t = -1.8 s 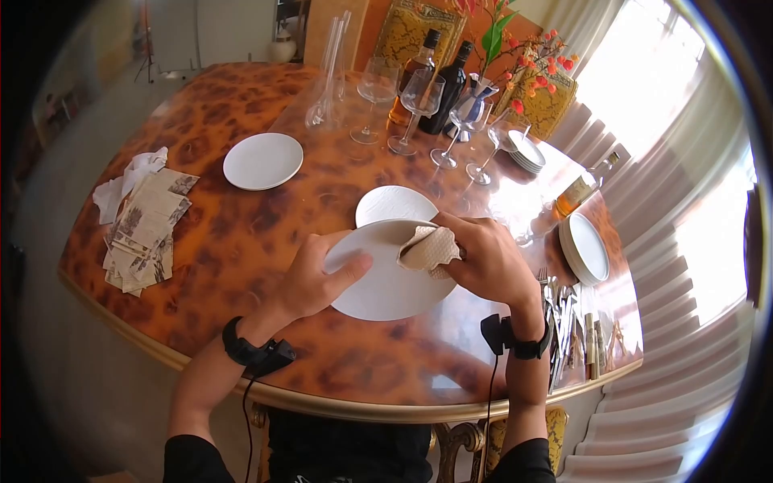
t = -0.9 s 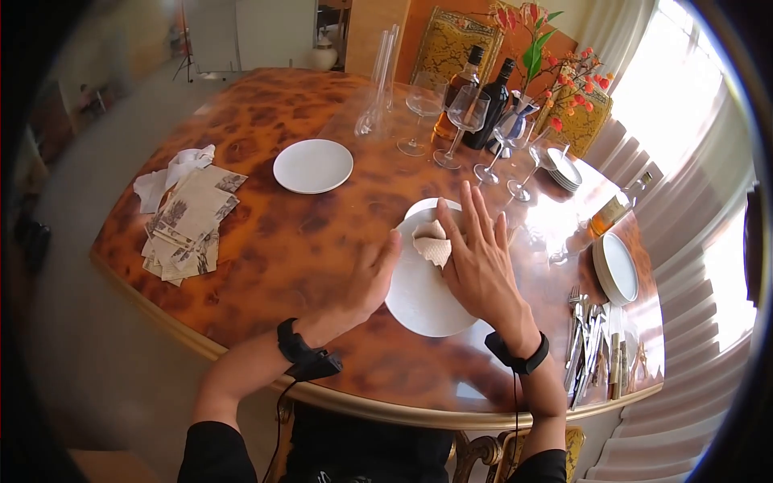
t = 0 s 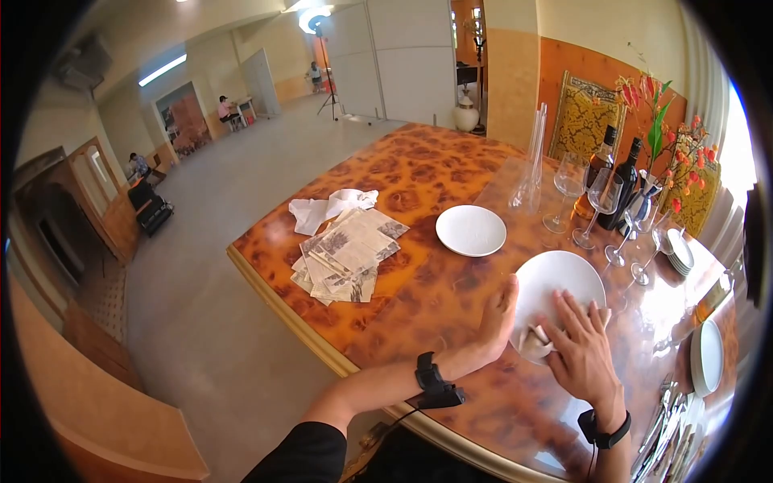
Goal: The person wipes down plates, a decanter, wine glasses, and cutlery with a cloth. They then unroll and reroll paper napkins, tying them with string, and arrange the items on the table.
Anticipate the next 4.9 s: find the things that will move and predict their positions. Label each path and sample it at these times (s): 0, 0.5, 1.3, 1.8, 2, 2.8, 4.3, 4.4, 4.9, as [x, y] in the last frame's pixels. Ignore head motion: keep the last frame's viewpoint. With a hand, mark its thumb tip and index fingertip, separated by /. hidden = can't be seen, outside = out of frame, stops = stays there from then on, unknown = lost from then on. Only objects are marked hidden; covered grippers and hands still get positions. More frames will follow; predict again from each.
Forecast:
small white plate: [556, 307] [566, 316] [545, 352] [557, 340] [552, 373] [486, 268] [475, 226] stops
beige ribbed cloth: [536, 342] [627, 302] [612, 312] [634, 349] [628, 363] [620, 365] [632, 357] [628, 354] [608, 353]
left hand: [513, 278]/[531, 285] [525, 288]/[542, 287] [549, 311]/[554, 310] [555, 314]/[563, 308] [567, 345]/[571, 339] [474, 264]/[482, 263] [506, 266]/[494, 266] [542, 291]/[531, 291] [559, 298]/[555, 297]
right hand: [555, 352]/[543, 319] [627, 297]/[614, 275] [602, 338]/[597, 331] [615, 370]/[607, 359] [607, 383]/[603, 373] [618, 364]/[607, 363] [633, 354]/[623, 352] [630, 351]/[620, 349] [607, 355]/[598, 345]

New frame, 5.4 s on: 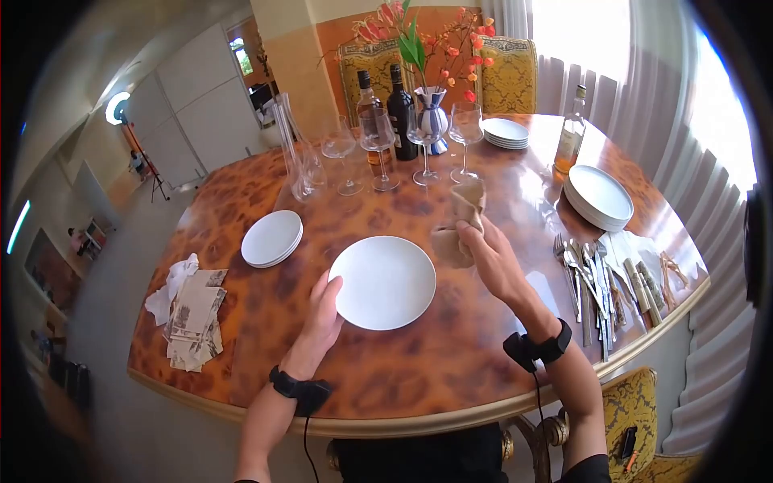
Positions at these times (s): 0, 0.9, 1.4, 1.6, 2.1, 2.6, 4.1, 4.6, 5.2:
small white plate: [382, 283] [361, 286] [381, 297] [370, 284] [346, 272] [370, 301] [267, 233] stops
beige ribbed cloth: [459, 225] [339, 306] [346, 291] [339, 310] [367, 241] [371, 262] [448, 270] [451, 268] [456, 272]
left hand: [339, 278]/[349, 265] [306, 280]/[331, 270] [319, 287]/[345, 278] [307, 281]/[335, 274] [295, 278]/[310, 268] [316, 279]/[334, 275] [245, 239]/[247, 251] [281, 249]/[290, 265] [305, 275]/[304, 278]
right hand: [462, 225]/[453, 221] [346, 321]/[328, 288] [352, 302]/[343, 264] [348, 323]/[329, 287] [370, 241]/[368, 213] [367, 255]/[374, 247] [451, 259]/[442, 271] [451, 257]/[440, 275] [456, 260]/[446, 261]

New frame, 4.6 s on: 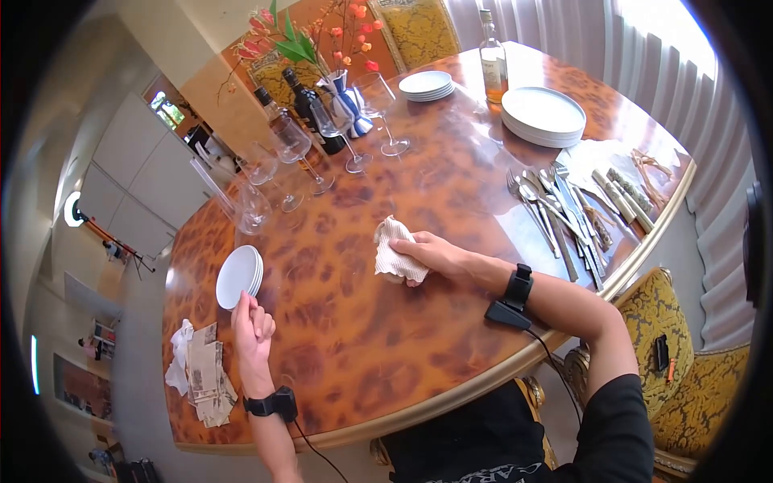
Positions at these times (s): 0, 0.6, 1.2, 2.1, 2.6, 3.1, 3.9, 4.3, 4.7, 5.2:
beige ribbed cloth: [396, 252] [403, 254] [413, 255] [341, 314] [379, 283] [387, 277] [385, 280] stops
left hand: [239, 294]/[252, 305] [268, 309]/[269, 311] [287, 315]/[299, 322] [304, 310]/[316, 310] [311, 310]/[313, 316] stops
right hand: [391, 242]/[389, 263] [397, 243]/[390, 246] [408, 225]/[396, 246] [341, 291]/[352, 307] [376, 260]/[378, 264] [386, 252]/[382, 258] [382, 255]/[380, 262] [381, 256]/[386, 266] stops

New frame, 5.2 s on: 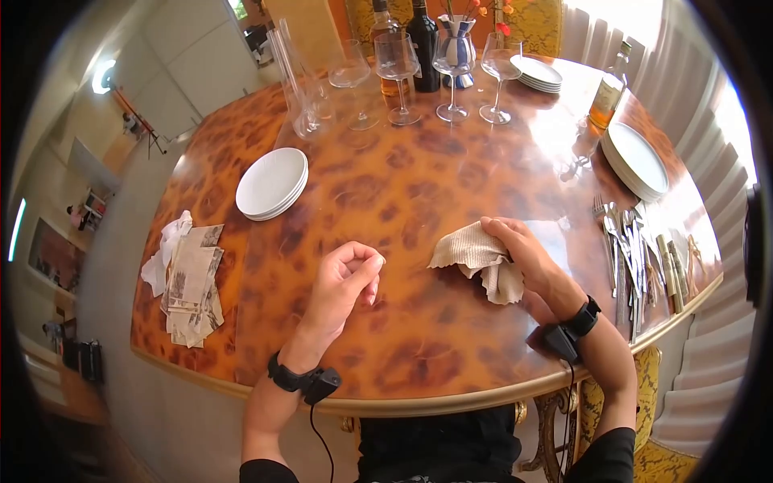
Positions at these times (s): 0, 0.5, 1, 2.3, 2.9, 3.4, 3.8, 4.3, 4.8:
beige ribbed cloth: [478, 256] [477, 258] [476, 257] [438, 252] [462, 253] stops
large white rimmed plate: [636, 158] [636, 158] [636, 158] [636, 158] [636, 158] [637, 156] [637, 157] [642, 161] [538, 177]
left hand: [380, 258]/[380, 263] [379, 258]/[381, 265] [379, 259]/[380, 264] [407, 260]/[411, 267] [347, 233]/[351, 241] [339, 234]/[340, 227] [337, 207]/[341, 201] [550, 124]/[541, 133] [472, 165]/[487, 156]
right hand: [485, 220]/[476, 239] [484, 221]/[474, 240] [484, 223]/[473, 234] [477, 240]/[481, 244] [655, 169]/[662, 175] [659, 185]/[660, 191] [661, 187]/[656, 192] [677, 180]/[670, 180] [631, 196]/[617, 177]

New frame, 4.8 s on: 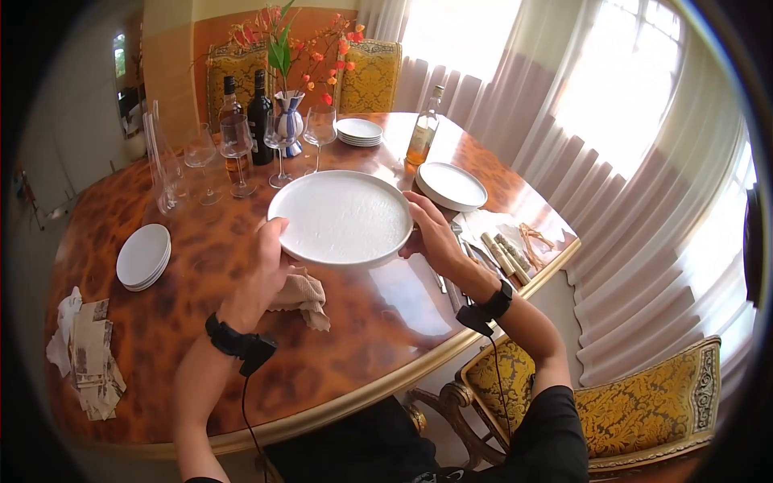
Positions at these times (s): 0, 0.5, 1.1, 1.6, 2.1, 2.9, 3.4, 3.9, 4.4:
beige ribbed cloth: [301, 297] [272, 296] [240, 226] [192, 293] [222, 220] [221, 228] [231, 238] [239, 246] [298, 257]
large white rimmed plate: [341, 217] [189, 235] [219, 254] [218, 265] [234, 271] [186, 256] [222, 264] [192, 260] [243, 290]
left hand: [283, 218]/[297, 210] [157, 275]/[161, 258] [175, 274]/[184, 255] [169, 281]/[181, 260] [171, 283]/[182, 261] [138, 290]/[145, 264] [158, 273]/[168, 255] [143, 278]/[151, 264] [175, 273]/[192, 266]
right hand: [413, 208]/[404, 199] [284, 308]/[268, 290] [235, 204]/[249, 201] [207, 305]/[190, 272] [223, 240]/[213, 205] [228, 247]/[224, 204] [256, 215]/[242, 197] [234, 252]/[226, 245] [280, 259]/[271, 257]

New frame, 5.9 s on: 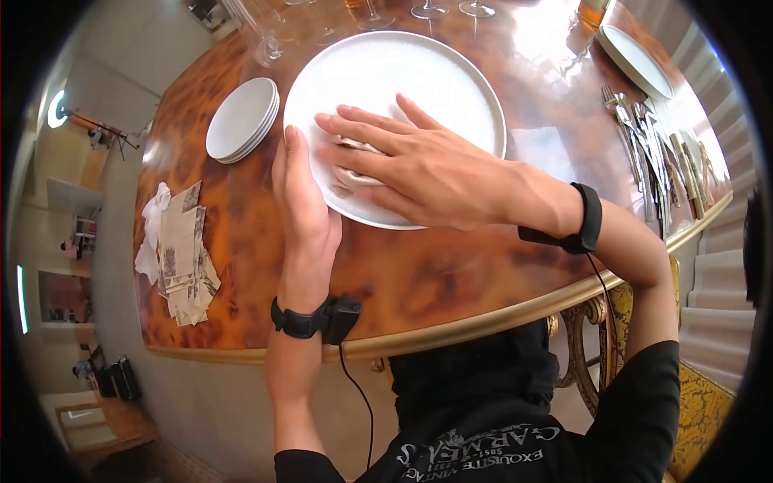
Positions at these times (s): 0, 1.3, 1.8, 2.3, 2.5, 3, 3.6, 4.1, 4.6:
beige ribbed cloth: [355, 164] [508, 52] [563, 50] [547, 80] [527, 88] [524, 97] [515, 106] stops
large white rimmed plate: [394, 128] [386, 98] [420, 107] [431, 122] [418, 129] [351, 98] [355, 77] [352, 65] [353, 66]
left hand: [293, 126]/[322, 106] [263, 113]/[286, 91] [283, 112]/[294, 90] [322, 138]/[346, 126] [318, 130]/[341, 119] [296, 128]/[304, 117] [303, 96]/[321, 95] [305, 80]/[318, 84] [303, 87]/[298, 94]
right hand: [371, 188]/[331, 150] [499, 60]/[480, 75] [554, 73]/[528, 77] [541, 100]/[520, 102] [522, 97]/[504, 114] [527, 92]/[510, 96] [518, 102]/[502, 109] [509, 111]/[496, 117] [511, 113]/[497, 122]

